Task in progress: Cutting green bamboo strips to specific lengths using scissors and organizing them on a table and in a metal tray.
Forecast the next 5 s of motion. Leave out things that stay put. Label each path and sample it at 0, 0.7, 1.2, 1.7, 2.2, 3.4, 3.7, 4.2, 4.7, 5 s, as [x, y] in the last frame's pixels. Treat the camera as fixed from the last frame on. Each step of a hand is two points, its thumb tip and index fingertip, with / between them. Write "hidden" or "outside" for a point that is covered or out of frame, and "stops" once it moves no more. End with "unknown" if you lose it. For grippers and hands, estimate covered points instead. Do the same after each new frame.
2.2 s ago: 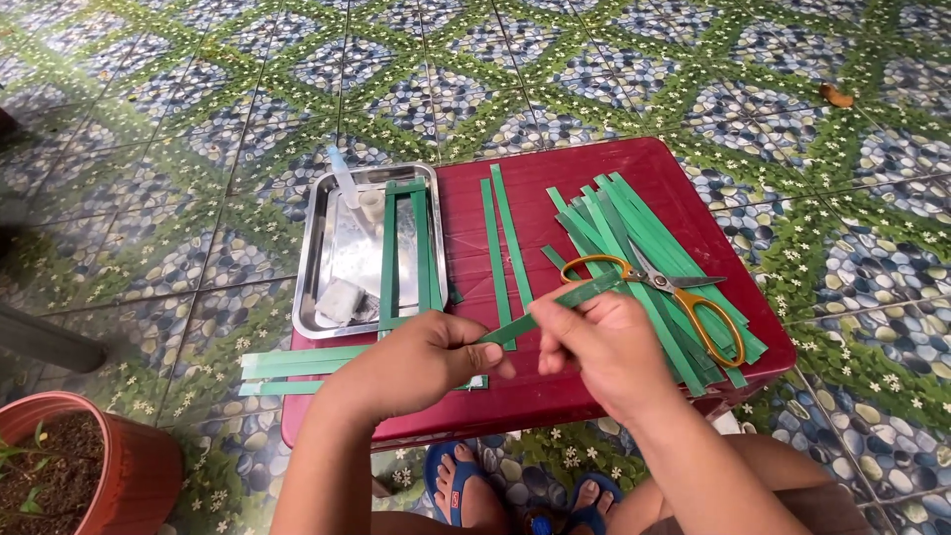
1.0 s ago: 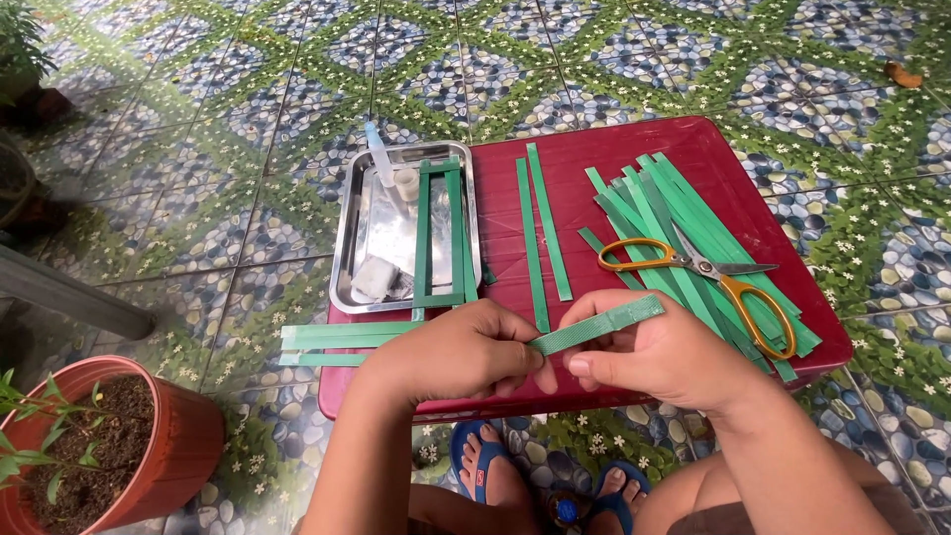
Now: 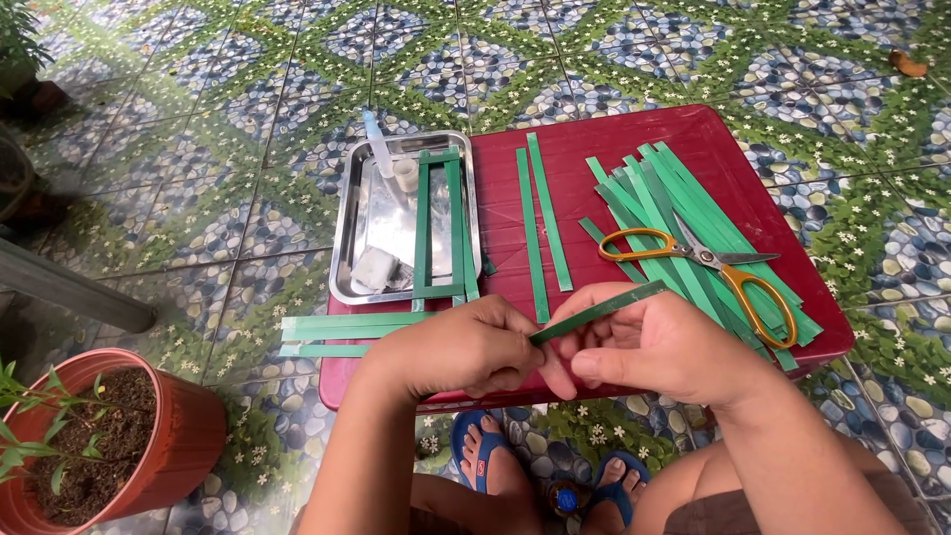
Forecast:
dark green strip with white-patched end: [513, 346] [509, 341] [495, 330] [493, 348] [502, 342] [502, 344] [498, 347] [512, 339] [512, 351] [510, 349]
left hand: [534, 361]/[533, 391] [549, 310]/[547, 337] [532, 309]/[538, 343] [560, 295]/[575, 313] [567, 288]/[566, 313] [568, 286]/[566, 309] [574, 299]/[560, 308] [570, 280]/[566, 304] [590, 282]/[585, 323] [588, 282]/[578, 328]
right hand: [575, 362]/[557, 340] [572, 293]/[571, 335] [589, 308]/[569, 275] [592, 281]/[586, 269] [585, 281]/[586, 289] [585, 272]/[588, 286] [591, 268]/[593, 281] [587, 268]/[587, 275] [619, 246]/[602, 280] [592, 263]/[591, 299]

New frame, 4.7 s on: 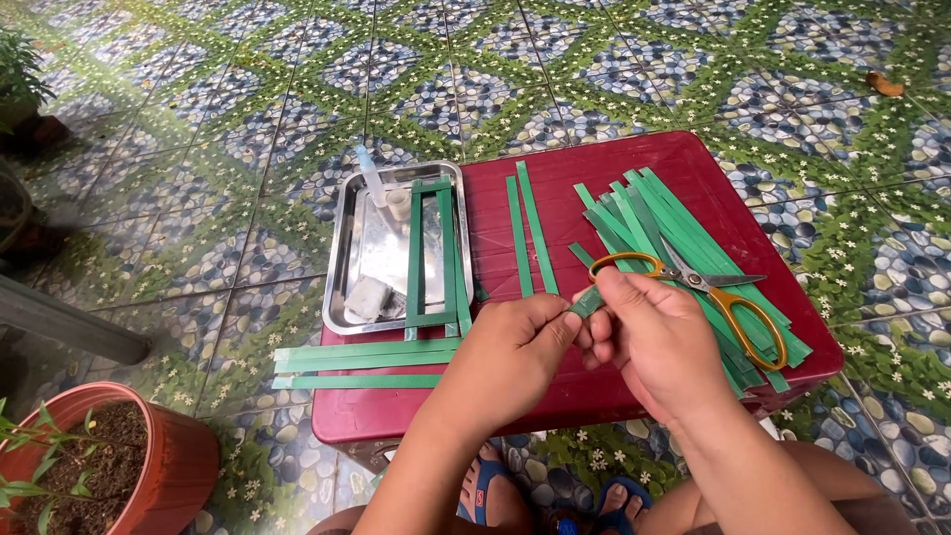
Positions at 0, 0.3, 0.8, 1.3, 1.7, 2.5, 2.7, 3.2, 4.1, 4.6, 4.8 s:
dark green strip with white-patched end: [502, 379] [500, 378] [504, 380] [505, 380] [506, 381] [501, 376] [502, 371] [502, 363] [502, 354] [480, 323] [453, 340]
left hand: [577, 309]/[573, 351] [575, 310]/[566, 356] [572, 316]/[565, 362] [572, 311]/[564, 362] [568, 315]/[564, 358] [571, 311]/[569, 353] [567, 313]/[577, 340] [576, 323]/[568, 330] [579, 323]/[564, 349] [495, 255]/[500, 303] [379, 244]/[403, 295]
right hand: [605, 272]/[590, 306] [579, 290]/[580, 325] [597, 279]/[573, 304] [584, 312]/[568, 312] [585, 304]/[573, 327] [584, 307]/[570, 306] [592, 302]/[573, 291] [582, 313]/[571, 290] [610, 276]/[586, 298] [575, 313]/[542, 333] [543, 408]/[545, 425]

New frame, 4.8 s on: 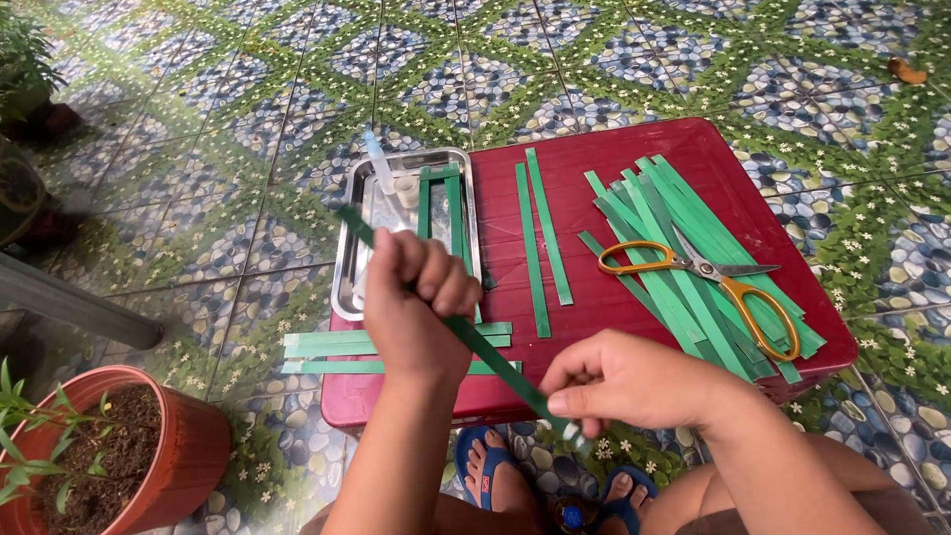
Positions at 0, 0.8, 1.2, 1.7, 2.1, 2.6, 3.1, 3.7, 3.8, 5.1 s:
dark green strip with white-patched end: [459, 325] [459, 260] [469, 260] [494, 358] [506, 357] [511, 357] [512, 356] [511, 350] [510, 353] [527, 323]
left hand: [386, 228]/[410, 280] [507, 241]/[531, 255] [501, 236]/[540, 263] [576, 301]/[566, 290] [568, 295]/[579, 302] [574, 287]/[587, 297] [588, 295]/[590, 284] [590, 301]/[578, 276] [565, 277]/[570, 265] [513, 268]/[533, 239]
right hand: [549, 395]/[551, 411] [601, 301]/[587, 269] [601, 293]/[596, 262] [597, 295]/[578, 283] [599, 291]/[583, 278] [602, 280]/[589, 274] [600, 282]/[587, 263] [599, 285]/[583, 264] [594, 292]/[580, 272] [543, 351]/[552, 369]

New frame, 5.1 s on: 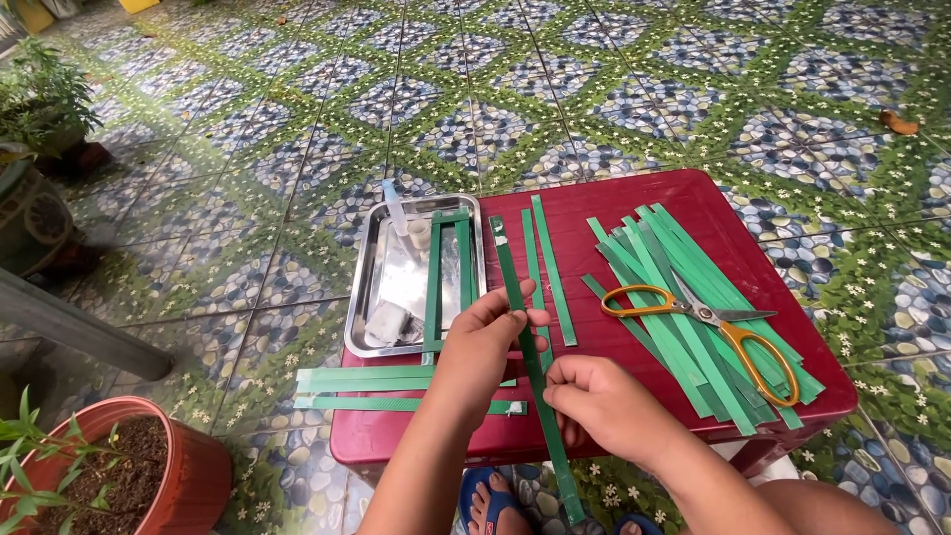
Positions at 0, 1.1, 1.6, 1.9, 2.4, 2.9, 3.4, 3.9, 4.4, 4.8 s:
dark green strip with white-patched end: [532, 364] [473, 334] [467, 328] [471, 322] [486, 287] [540, 296] [568, 319] [552, 309] [540, 306] [541, 307]
long narrow green strip: [536, 290] [536, 290] [537, 294] [533, 297] [559, 268] [589, 291] [575, 312] [552, 302] [540, 304] [540, 306]
long green strip: [551, 269] [551, 269] [540, 283] [532, 293] [563, 247] [595, 286] [580, 307] [553, 300] [541, 302] [541, 304]
left hand: [519, 312]/[537, 285] [480, 308]/[497, 285] [474, 304]/[487, 282] [477, 302]/[490, 282] [492, 291]/[517, 272] [585, 320]/[569, 277] [578, 320]/[585, 298] [565, 313]/[573, 281] [537, 295]/[568, 262] [542, 297]/[578, 272]
right hand: [547, 392]/[556, 411] [538, 322]/[573, 294] [560, 322]/[574, 308] [559, 322]/[568, 298] [565, 312]/[581, 292] [578, 333]/[580, 323] [570, 350]/[572, 352] [559, 358]/[564, 369] [552, 365]/[556, 374] [554, 367]/[563, 384]

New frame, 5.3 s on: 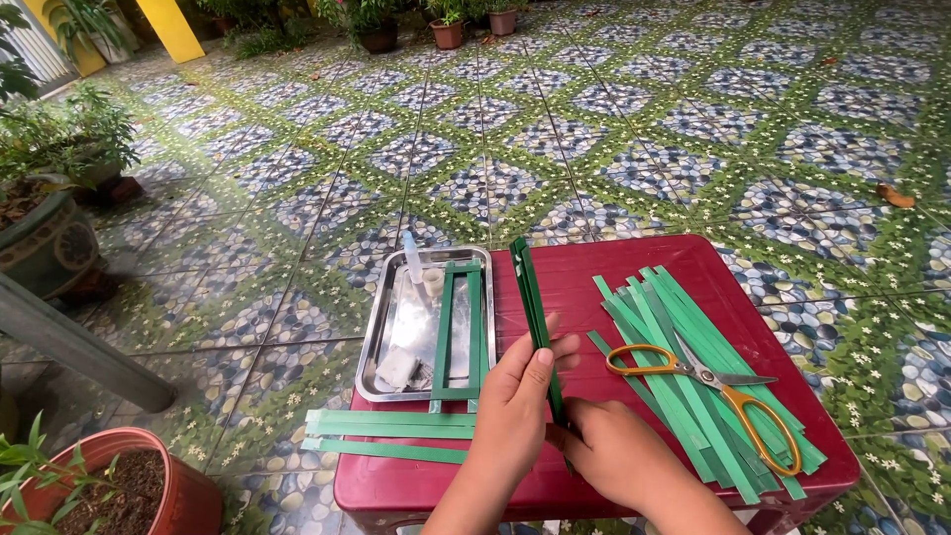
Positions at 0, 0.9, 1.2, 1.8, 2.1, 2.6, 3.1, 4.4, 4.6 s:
dark green strip with white-patched end: [544, 354] [536, 372] [521, 373] [501, 367] [518, 374] [530, 368] [537, 362] [536, 382] [538, 385]
long narrow green strip: [547, 354] [545, 372] [559, 373] [552, 356] stops
long green strip: [548, 352] [542, 368] [552, 370] [582, 352] [565, 368] [559, 366] [553, 365] [551, 384] [551, 388]
left hand: [547, 352]/[558, 316] [547, 369]/[537, 386] [530, 363]/[534, 346] [513, 354]/[512, 341] [528, 361]/[535, 344] [544, 370]/[536, 364] [549, 371]/[549, 374] [550, 375]/[535, 389] [552, 378]/[529, 390]
right hand: [549, 427]/[570, 440] [546, 417]/[568, 439] [555, 404]/[592, 426] [584, 367]/[587, 371] [571, 392]/[568, 400] [554, 406]/[564, 413] [546, 419]/[566, 420] [550, 412]/[547, 423] [549, 416]/[543, 424]

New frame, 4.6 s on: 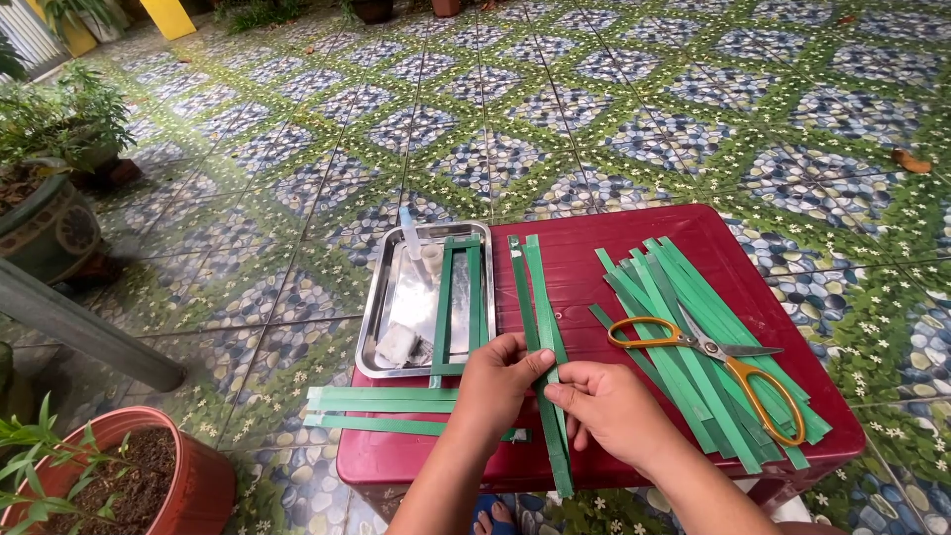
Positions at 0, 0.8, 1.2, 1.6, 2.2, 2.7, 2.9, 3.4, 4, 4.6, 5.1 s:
dark green strip with white-patched end: [536, 358] [543, 355] [540, 355] [553, 328] [514, 284] [521, 284] [566, 280] [616, 302] [613, 303] [622, 304] [614, 308]
long green strip: [550, 361] [540, 356] [541, 361] [552, 336] [514, 290] [522, 288] [563, 284] [612, 306] [609, 309] [619, 308] [610, 314]
short green strip piece: hidden hidden hidden hidden hidden [490, 344] [497, 341] [511, 336] [533, 343] [450, 315] [387, 293]
left hand: [551, 351]/[527, 364] [551, 349]/[540, 362] [550, 348]/[548, 358] [501, 317]/[496, 310] [460, 311]/[463, 300] [465, 321]/[472, 308] [529, 371]/[527, 346] [535, 385]/[531, 390] [520, 373]/[516, 364] [404, 315]/[405, 306] [380, 308]/[383, 305]
right hand: [548, 389]/[542, 397] [539, 402]/[559, 416] [543, 392]/[557, 417] [554, 358]/[553, 342] [512, 308]/[523, 300] [521, 308]/[527, 300] [564, 313]/[578, 302] [615, 339]/[619, 322] [615, 341]/[611, 333] [625, 339]/[622, 330] [616, 345]/[613, 337]

